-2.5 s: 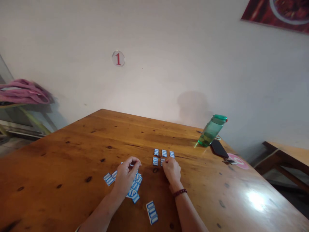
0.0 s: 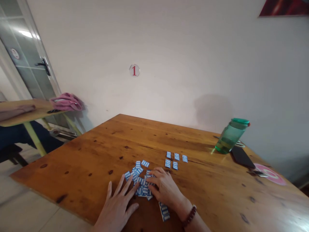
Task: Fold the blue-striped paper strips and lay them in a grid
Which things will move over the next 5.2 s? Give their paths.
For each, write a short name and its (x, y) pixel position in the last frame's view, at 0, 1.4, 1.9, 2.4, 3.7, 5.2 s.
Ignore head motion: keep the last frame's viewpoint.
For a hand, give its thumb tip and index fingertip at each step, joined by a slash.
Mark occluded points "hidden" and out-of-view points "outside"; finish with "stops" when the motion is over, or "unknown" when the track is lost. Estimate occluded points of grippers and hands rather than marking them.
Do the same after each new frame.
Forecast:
blue-striped paper bundle: hidden (138, 162) (143, 149) (136, 151) (136, 151) (153, 160)
blue-striped paper strip: (145, 164) (145, 164) (145, 164) (145, 164) hidden (160, 162)
left hand: (135, 203)/(140, 182) (137, 164)/(139, 162) (143, 148)/(140, 147) (136, 151)/(135, 149) (136, 151)/(136, 148) (155, 159)/(153, 160)
right hand: (150, 185)/(145, 185) (150, 186)/(147, 184) (152, 178)/(148, 178) (155, 163)/(151, 166) (148, 160)/(145, 160) (160, 160)/(161, 163)

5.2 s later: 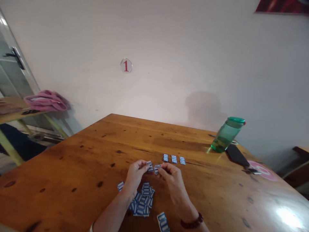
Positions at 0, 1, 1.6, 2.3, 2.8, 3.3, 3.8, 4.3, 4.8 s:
blue-striped paper bundle: (150, 166) (155, 170) (155, 168) (156, 170) (156, 170) (157, 170) (145, 160) (130, 153) (135, 154)
left hand: (152, 165)/(150, 167) (156, 169)/(156, 169) (158, 170)/(158, 170) (158, 169)/(159, 170) (158, 169)/(159, 170) (158, 168)/(159, 169) (146, 159)/(145, 160) (129, 153)/(128, 152) (133, 155)/(131, 154)
right hand: (157, 167)/(158, 170) (157, 169)/(158, 172) (159, 167)/(161, 169) (158, 168)/(160, 172) (157, 168)/(159, 172) (158, 167)/(159, 172) (157, 167)/(155, 168) (148, 186)/(136, 183) (146, 179)/(145, 176)

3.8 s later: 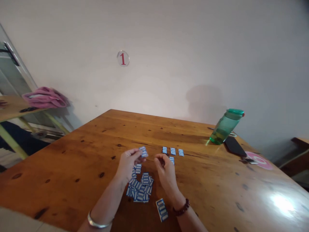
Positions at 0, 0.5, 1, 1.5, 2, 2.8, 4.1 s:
blue-striped paper bundle: (143, 152) (129, 146) (133, 147) (139, 151) (149, 158) (152, 161) (125, 143)
blue-striped paper strip: hidden hidden (144, 170) (147, 164) (152, 160) hidden hidden
left hand: (144, 151)/(143, 152) (128, 146)/(126, 145) (132, 148)/(130, 147) (140, 149)/(138, 150) (149, 157)/(151, 157) (154, 160)/(155, 160) (125, 146)/(125, 142)
right hand: (155, 158)/(154, 159) (147, 176)/(136, 174) (145, 170)/(144, 167) (149, 160)/(148, 163) (154, 158)/(155, 159) (154, 158)/(155, 160) (150, 172)/(142, 168)

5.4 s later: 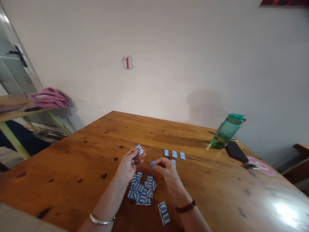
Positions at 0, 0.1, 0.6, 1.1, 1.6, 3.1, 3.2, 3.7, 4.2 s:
blue-striped paper bundle: (140, 150) (144, 153) (151, 159) (154, 162) (155, 162) (156, 162) (156, 162) (142, 151) (126, 143)
left hand: (139, 151)/(137, 150) (144, 152)/(141, 152) (153, 159)/(152, 159) (157, 160)/(156, 162) (158, 162)/(156, 162) (157, 160)/(157, 163) (158, 161)/(157, 163) (142, 151)/(140, 150) (126, 144)/(125, 144)
right hand: (153, 166)/(154, 166) (155, 164)/(155, 165) (158, 159)/(159, 162) (158, 159)/(160, 164) (156, 160)/(156, 162) (157, 159)/(159, 163) (157, 159)/(159, 163) (155, 163)/(150, 160) (152, 176)/(142, 174)

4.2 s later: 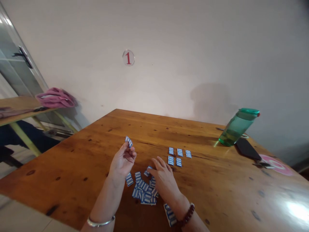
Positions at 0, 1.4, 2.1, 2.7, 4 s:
blue-striped paper bundle: (129, 142) (128, 142) (156, 158) (162, 163) (165, 164)
blue-striped paper strip: (148, 171) (144, 170) (165, 162) hidden hidden
left hand: (129, 143)/(128, 143) (128, 143)/(127, 142) (157, 156)/(156, 159) (163, 161)/(162, 163) (164, 163)/(162, 166)
right hand: (156, 175)/(146, 172) (147, 165)/(143, 164) (166, 159)/(167, 162) (165, 159)/(167, 165) (167, 162)/(167, 164)

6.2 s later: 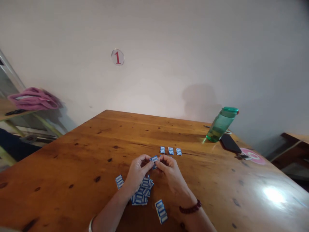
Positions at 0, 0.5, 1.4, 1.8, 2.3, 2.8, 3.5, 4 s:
blue-striped paper bundle: (154, 162) (160, 164) (160, 171) (160, 171) (160, 171) (159, 171) (159, 167) (160, 166)
left hand: (155, 162)/(154, 164) (153, 173)/(155, 175) (153, 184)/(157, 167) (154, 184)/(157, 167) (155, 186)/(157, 168) (158, 173)/(161, 173) (158, 167)/(156, 168) (157, 167)/(155, 168)
right hand: (155, 161)/(158, 165) (162, 163)/(164, 167) (165, 172)/(162, 175) (165, 172)/(161, 175) (165, 172)/(161, 174) (162, 171)/(160, 175) (162, 167)/(164, 171) (165, 165)/(164, 173)

